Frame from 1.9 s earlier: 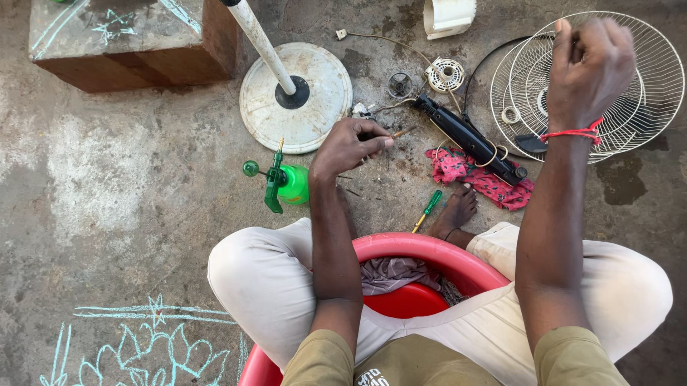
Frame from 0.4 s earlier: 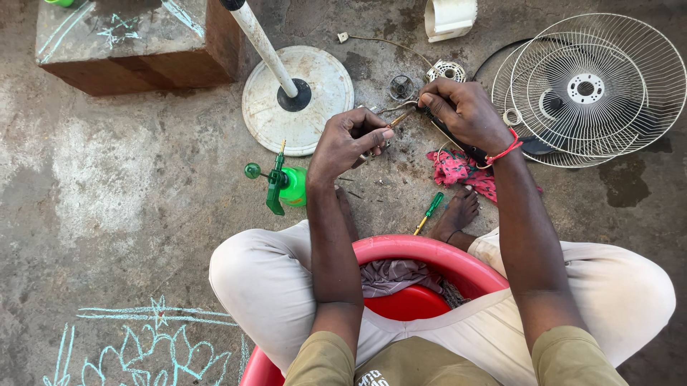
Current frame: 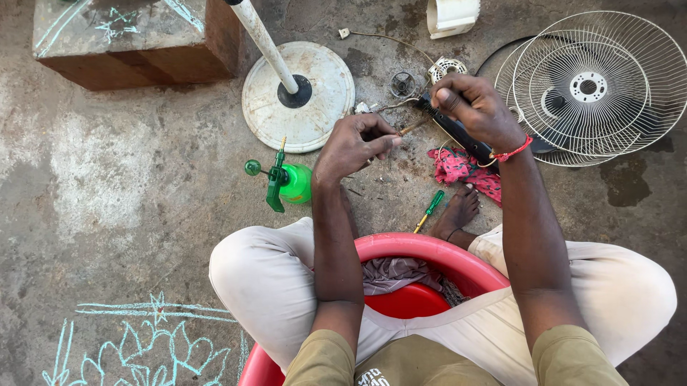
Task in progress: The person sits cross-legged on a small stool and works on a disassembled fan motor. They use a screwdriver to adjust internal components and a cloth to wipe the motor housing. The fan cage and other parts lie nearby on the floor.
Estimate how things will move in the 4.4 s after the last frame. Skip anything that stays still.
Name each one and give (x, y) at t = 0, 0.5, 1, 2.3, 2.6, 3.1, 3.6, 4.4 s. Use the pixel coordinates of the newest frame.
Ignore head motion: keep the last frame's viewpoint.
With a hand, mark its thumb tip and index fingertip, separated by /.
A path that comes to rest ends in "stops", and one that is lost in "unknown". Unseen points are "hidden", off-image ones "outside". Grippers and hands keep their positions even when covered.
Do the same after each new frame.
metal fan rotor with rusty shaft: (386, 138) (372, 125) (396, 147) (373, 133) (372, 126) (383, 122) (386, 119) (386, 137)
left hand: (396, 142)/(393, 140) (383, 124)/(381, 122) (412, 150)/(408, 147) (381, 113)/(383, 111) (378, 112)/(380, 109) (394, 117)/(390, 112) (399, 120)/(393, 111) (395, 144)/(392, 133)
right hand: (438, 94)/(434, 104) (459, 89)/(453, 100) (466, 68)/(458, 74) (413, 120)/(416, 118) (414, 112)/(412, 96) (403, 112)/(406, 106) (400, 115)/(407, 109) (419, 110)/(418, 105)

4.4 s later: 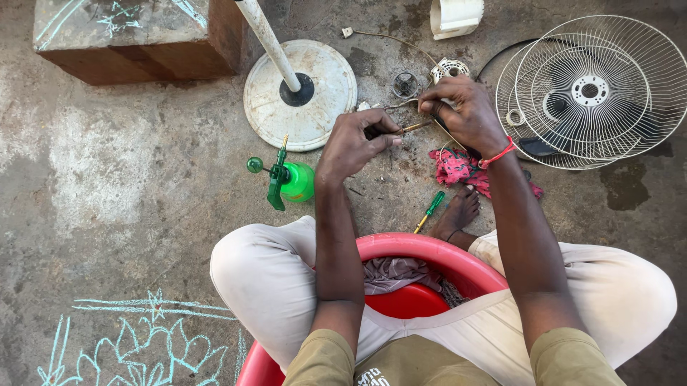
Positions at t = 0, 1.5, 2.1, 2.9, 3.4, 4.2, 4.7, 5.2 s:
metal fan rotor with rusty shaft: (389, 134) (380, 131) (387, 151) (370, 134) (377, 127) (383, 130) (387, 130) (391, 135)
left hand: (398, 142)/(395, 131) (397, 131)/(395, 123) (398, 157)/(399, 151) (378, 129)/(381, 128) (385, 124)/(382, 118) (392, 133)/(387, 127) (396, 130)/(394, 128) (401, 138)/(399, 136)
right hand: (422, 108)/(422, 103) (478, 73)/(474, 77) (499, 57)/(496, 62) (543, 50)/(542, 54) (410, 121)/(403, 112) (428, 100)/(422, 98) (431, 108)/(423, 110) (442, 90)/(435, 93)

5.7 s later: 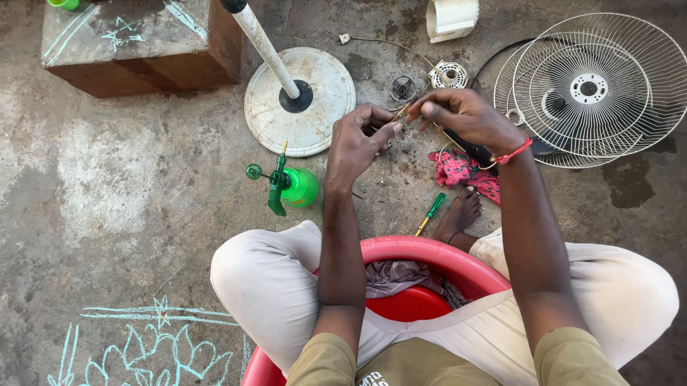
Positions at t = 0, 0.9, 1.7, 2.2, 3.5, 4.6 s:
metal fan rotor with rusty shaft: (385, 124) (386, 126) (407, 115) (401, 110) (400, 110) (381, 130)
left hand: (397, 127)/(391, 122) (399, 125)/(394, 120) (416, 129)/(409, 126) (415, 122)/(402, 116) (410, 118)/(395, 112) (385, 143)/(382, 126)
right hand: (423, 110)/(411, 113) (446, 78)/(437, 83) (433, 87)/(424, 82) (421, 93)/(416, 90) (423, 93)/(421, 91) (430, 111)/(425, 111)

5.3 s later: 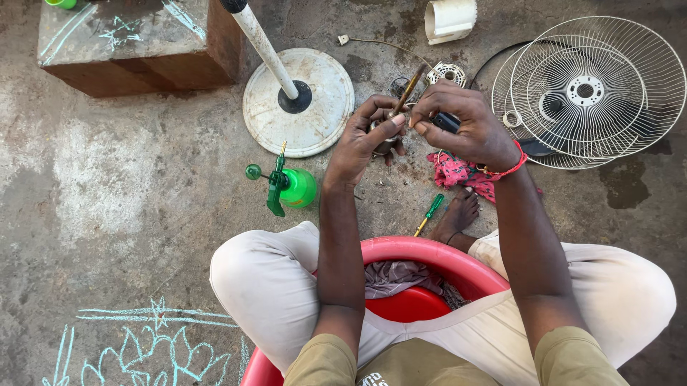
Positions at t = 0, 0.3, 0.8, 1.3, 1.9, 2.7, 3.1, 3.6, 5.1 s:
metal fan rotor with rusty shaft: (392, 118) (390, 126) (380, 118) (358, 112) (381, 115) (384, 133) (388, 136) (374, 126) (370, 121)
left hand: (398, 121)/(401, 111) (394, 139)/(395, 118) (390, 122)/(386, 113) (372, 108)/(373, 100) (391, 118)/(389, 112) (395, 144)/(387, 128) (396, 144)/(395, 135) (384, 130)/(385, 123) (384, 125)/(374, 115)
right hand: (419, 129)/(417, 122) (446, 94)/(445, 91) (453, 97)/(449, 94) (507, 58)/(503, 56) (403, 104)/(400, 98) (431, 103)/(430, 102) (439, 106)/(438, 108) (481, 80)/(479, 81) (443, 80)/(446, 87)

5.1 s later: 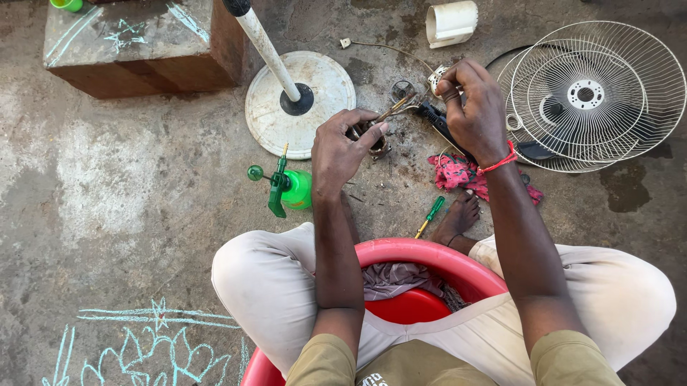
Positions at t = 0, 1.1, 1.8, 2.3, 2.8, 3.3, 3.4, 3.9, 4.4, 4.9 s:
metal fan rotor with rusty shaft: (371, 123) (377, 123) (384, 126) (385, 128) (385, 124) (393, 119) (391, 116) (392, 119) (395, 118) (404, 124)
left hand: (386, 127)/(375, 118) (390, 127)/(381, 115) (396, 132)/(391, 118) (399, 132)/(394, 117) (397, 125)/(391, 110) (405, 121)/(395, 109) (404, 119)/(391, 108) (403, 122)/(395, 109) (407, 126)/(394, 111) (403, 118)/(410, 114)
right hand: (444, 83)/(447, 90) (422, 106)/(416, 95) (464, 76)/(463, 74) (411, 120)/(412, 104) (407, 110)/(409, 106) (425, 96)/(429, 98) (427, 91)/(434, 93) (409, 116)/(408, 105) (419, 111)/(417, 103) (424, 107)/(420, 98)

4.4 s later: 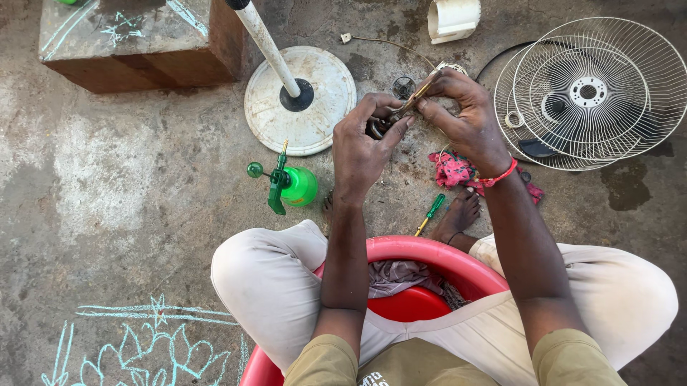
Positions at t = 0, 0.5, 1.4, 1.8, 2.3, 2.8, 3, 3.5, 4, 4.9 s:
metal fan rotor with rusty shaft: (397, 115) (406, 120) (405, 123) (410, 129) (414, 128) (411, 128) (407, 121) (401, 114) (412, 124) (402, 114)
left hand: (409, 122)/(397, 107) (406, 114)/(412, 111) (401, 109)/(407, 107) (413, 120)/(412, 118) (418, 120)/(417, 121) (415, 117)/(416, 117) (418, 115)/(414, 113) (414, 110)/(409, 108) (419, 132)/(416, 120) (416, 115)/(408, 107)
right hand: (422, 107)/(420, 99) (427, 103)/(423, 94) (413, 106)/(417, 97) (429, 91)/(434, 93) (435, 94)/(425, 99) (423, 102)/(427, 98) (426, 98)/(432, 94) (428, 93)/(436, 92) (467, 75)/(460, 75) (417, 102)/(423, 97)

